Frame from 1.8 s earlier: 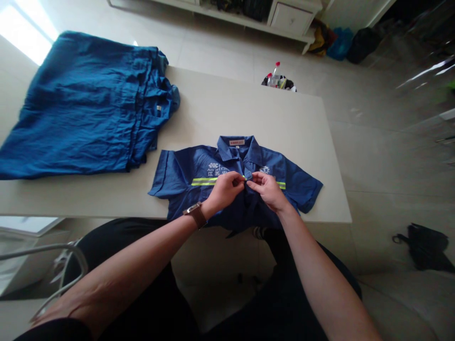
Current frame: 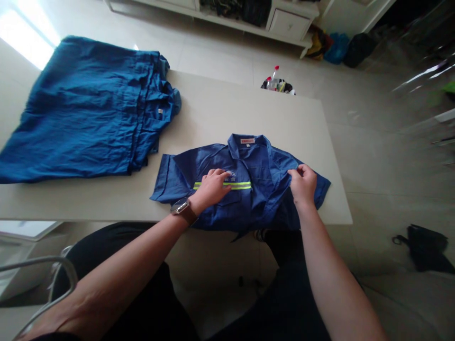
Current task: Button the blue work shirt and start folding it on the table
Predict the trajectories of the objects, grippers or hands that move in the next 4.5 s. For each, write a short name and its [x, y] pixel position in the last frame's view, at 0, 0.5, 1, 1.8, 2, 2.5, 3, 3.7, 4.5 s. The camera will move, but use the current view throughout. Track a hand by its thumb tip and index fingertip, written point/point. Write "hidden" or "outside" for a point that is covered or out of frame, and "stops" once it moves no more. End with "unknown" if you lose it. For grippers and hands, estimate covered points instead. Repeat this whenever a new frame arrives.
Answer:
blue short-sleeved work shirt with yellow reflective stripes: [246, 196] [245, 195] [245, 194] [242, 189] [233, 177] [217, 158] [223, 161] [235, 139] [237, 145]
right hand: [290, 169]/[293, 173] [265, 182]/[264, 180] [260, 205]/[261, 185] [257, 200]/[260, 180] [249, 184]/[254, 167] [241, 163]/[243, 150] [259, 202]/[260, 188] [270, 174]/[271, 164] [259, 205]/[256, 191]

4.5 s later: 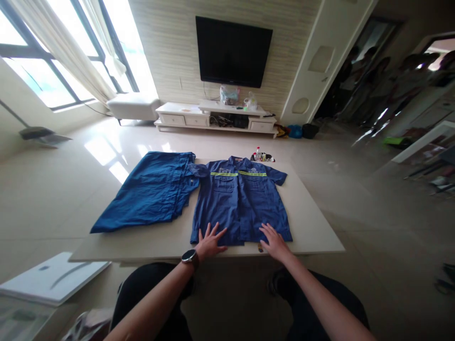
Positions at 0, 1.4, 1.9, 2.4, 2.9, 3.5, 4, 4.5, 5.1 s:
left hand: [225, 248]/[226, 228] [236, 223]/[236, 226] [242, 227]/[243, 230] [239, 246]/[245, 236] [242, 242]/[245, 240] [244, 242]/[243, 239] [243, 241]/[243, 239] [244, 227]/[244, 227] [244, 222]/[246, 224]
right hand: [263, 240]/[258, 229] [294, 206]/[294, 203] [293, 205]/[293, 202] [291, 205]/[291, 202] [290, 205]/[288, 203] [288, 204]/[286, 203] [288, 205]/[286, 204] [274, 206]/[273, 211] [251, 220]/[249, 221]

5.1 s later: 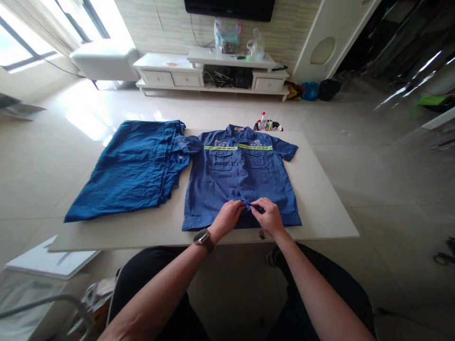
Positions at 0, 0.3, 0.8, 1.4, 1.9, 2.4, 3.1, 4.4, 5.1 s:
left hand: [243, 208]/[246, 210] [242, 208]/[245, 209] [242, 211]/[245, 210] [241, 210]/[241, 205] [240, 212]/[243, 205] [247, 210]/[243, 204] [246, 210]/[239, 202] [243, 204]/[236, 202] [238, 229]/[239, 208]
right hand: [252, 206]/[249, 208] [250, 207]/[247, 209] [250, 209]/[246, 210] [248, 208]/[245, 211] [246, 209]/[245, 210] [248, 210]/[246, 212] [248, 209]/[247, 215] [245, 214]/[241, 214] [248, 221]/[245, 219]

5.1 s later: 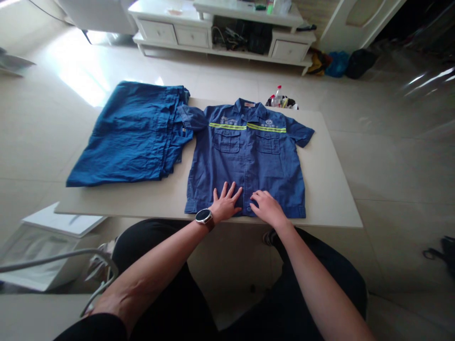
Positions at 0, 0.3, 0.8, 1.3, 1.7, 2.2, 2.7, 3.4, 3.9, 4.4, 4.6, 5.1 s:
blue short-sleeved work shirt with yellow reflective stripes: [247, 154] [247, 162] [248, 165] [247, 165] [247, 165] [247, 166] [247, 165] [247, 167] [247, 167] [247, 168] stops
left hand: [240, 209]/[243, 189] [239, 213]/[244, 199] [243, 200]/[244, 199] [251, 197]/[249, 200] [250, 193]/[252, 196] [249, 195]/[253, 195] [250, 195]/[253, 194] [250, 197]/[254, 193] [251, 195]/[250, 188] [251, 193]/[248, 187] [251, 193]/[248, 186] [254, 205]/[252, 199]
right hand: [251, 203]/[249, 201] [246, 204]/[243, 199] [256, 200]/[254, 197] [258, 200]/[260, 193] [257, 197]/[260, 191] [255, 197]/[259, 191] [253, 195]/[257, 191] [255, 196]/[253, 193] [255, 195]/[254, 198] [256, 198]/[251, 203] [255, 198]/[250, 203] [255, 192]/[257, 190]

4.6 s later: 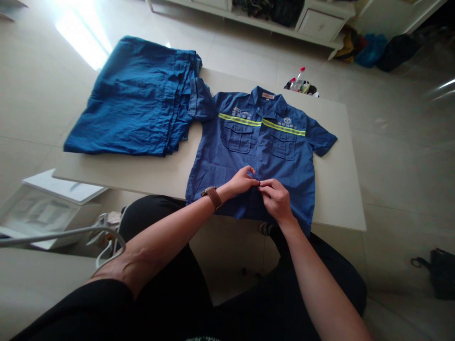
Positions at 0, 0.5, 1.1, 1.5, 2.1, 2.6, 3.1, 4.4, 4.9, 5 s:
blue short-sleeved work shirt with yellow reflective stripes: [257, 156] [258, 159] [261, 168] [261, 169] [261, 170] [260, 170] [260, 171] [258, 172] [259, 173] [260, 175]
left hand: [259, 183]/[256, 175] [260, 196]/[258, 189] [252, 189]/[257, 184] [253, 190]/[256, 188] [258, 186]/[258, 189] [259, 185]/[262, 188] [261, 187]/[261, 189] [258, 183]/[258, 177] [262, 188]/[259, 182] [263, 194]/[261, 188]
right hand: [263, 189]/[256, 193] [263, 182]/[265, 181] [264, 188]/[265, 179] [265, 191]/[265, 181] [266, 195]/[264, 181] [265, 188]/[263, 181] [264, 188]/[261, 181] [266, 184]/[262, 188] [265, 182]/[266, 188] [266, 180]/[269, 183]

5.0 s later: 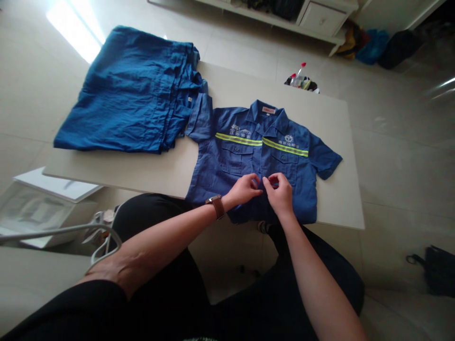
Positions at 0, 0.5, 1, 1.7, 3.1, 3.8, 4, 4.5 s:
blue short-sleeved work shirt with yellow reflective stripes: [259, 173] [262, 179] [262, 179] [261, 180] [257, 183] stops
left hand: [262, 193]/[260, 187] [259, 204]/[261, 204] [255, 187]/[259, 182] [256, 187]/[259, 187] [254, 186]/[258, 182] [255, 184]/[260, 187] [262, 184]/[260, 186] [258, 183]/[257, 181]
right hand: [265, 179]/[268, 181] [267, 188]/[269, 179] [266, 189]/[265, 183] [264, 191]/[262, 185] [262, 189]/[257, 190] [263, 186]/[259, 187] stops

